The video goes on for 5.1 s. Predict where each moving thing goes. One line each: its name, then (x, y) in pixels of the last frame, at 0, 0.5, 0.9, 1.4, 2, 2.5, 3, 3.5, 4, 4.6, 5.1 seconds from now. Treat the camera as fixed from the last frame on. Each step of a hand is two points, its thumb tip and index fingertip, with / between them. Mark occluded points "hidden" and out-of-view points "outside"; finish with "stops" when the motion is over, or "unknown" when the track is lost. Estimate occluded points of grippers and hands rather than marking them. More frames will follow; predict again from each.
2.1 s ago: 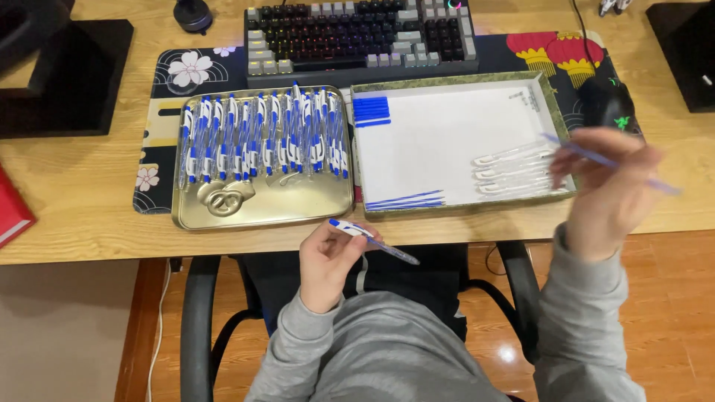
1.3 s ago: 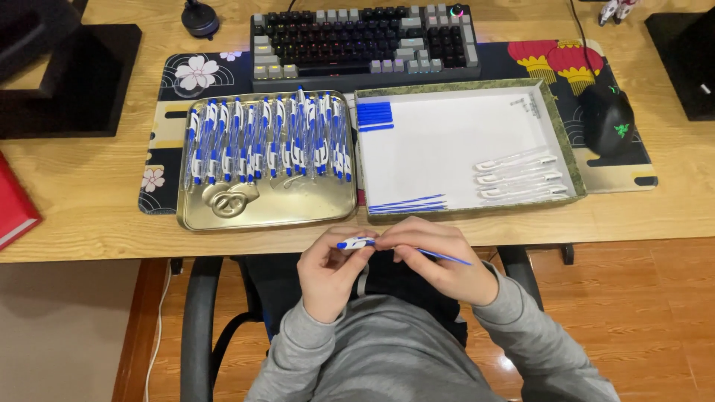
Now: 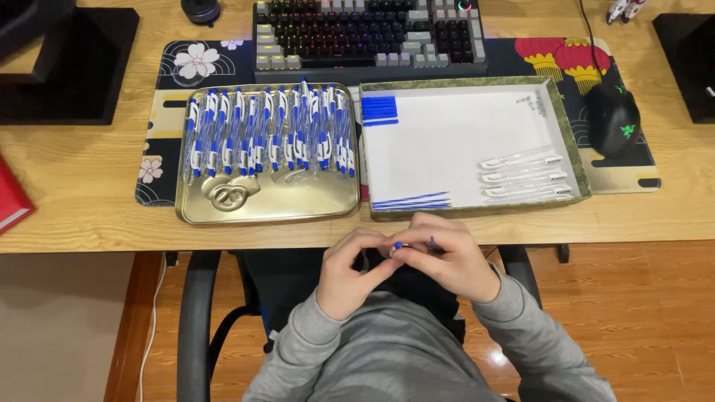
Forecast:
clear pen barrel with white clip: (394, 250) (397, 242) (397, 240) (397, 241) (399, 242) (386, 248) (393, 252) (403, 207) (467, 136) (464, 145) (482, 130)
blue pen plunger: (399, 246) (414, 165) (385, 144) (375, 137) (370, 124) (380, 123) stops
thin blue ink refill: (432, 242) (453, 163) (387, 131) (378, 132) (376, 135) (386, 144) (396, 209) (438, 188) (523, 111) (479, 132) (496, 115)
thin blue ink refill: hidden hidden hidden hidden hidden hidden (402, 258) (394, 209) (383, 209) (401, 177) (410, 165)
small metal spring: hidden hidden hidden hidden hidden hidden hidden hidden hidden (421, 154) (440, 138)
left hand: (401, 258)/(392, 243) (399, 252)/(397, 242) (396, 248)/(397, 242) (397, 249)/(397, 243) (398, 251)/(398, 244) (385, 246)/(387, 226) (375, 243)/(365, 222) (352, 226)/(355, 216) (364, 230)/(369, 221) (376, 211)/(378, 205) (376, 198)/(378, 190)
right hand: (396, 252)/(387, 240) (420, 169)/(414, 161) (403, 144)/(400, 137) (386, 141)/(387, 131) (382, 142)/(378, 129) (392, 146)/(387, 140) (389, 222)/(385, 217) (406, 213)/(396, 201) (459, 141)/(460, 128) (436, 150)/(430, 143) (450, 135)/(450, 124)

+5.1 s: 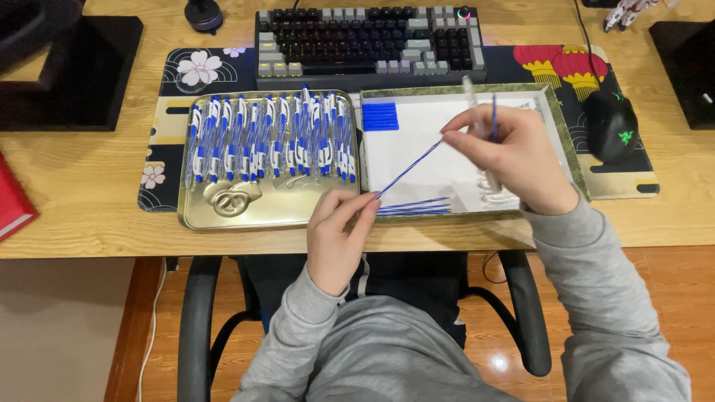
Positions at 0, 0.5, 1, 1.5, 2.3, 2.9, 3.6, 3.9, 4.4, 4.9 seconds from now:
clear pen barrel with white clip: (480, 134) (604, 67) (604, 61) (554, 74) (550, 74) (525, 123) (506, 145) (511, 156) stops
thin blue ink refill: (494, 119) (627, 44) (621, 40) (555, 72) (549, 71) (537, 110) (525, 133) (534, 141) (537, 136) (546, 130)
thin blue ink refill: (409, 169) (412, 196) (415, 202) (429, 203) (422, 200) (414, 201) stops
small metal spring: (439, 142) (568, 55) (570, 56) hidden hidden hidden hidden hidden hidden hidden
left hand: (375, 201)/(377, 193) (384, 195)/(387, 195) (397, 194)/(385, 195) (416, 222)/(414, 204) (418, 229)/(416, 207) (393, 224)/(392, 201) (390, 223)/(392, 205) (390, 222)/(391, 207) (389, 221)/(393, 207) (371, 215)/(375, 201)
right hand: (449, 139)/(448, 128) (568, 55)/(570, 63) (572, 55)/(575, 68) (544, 92)/(555, 104) (548, 92)/(565, 95) (529, 132)/(527, 132) (520, 146)/(517, 146) (520, 153)/(527, 155) (522, 144)/(527, 145) (531, 135)/(556, 158)

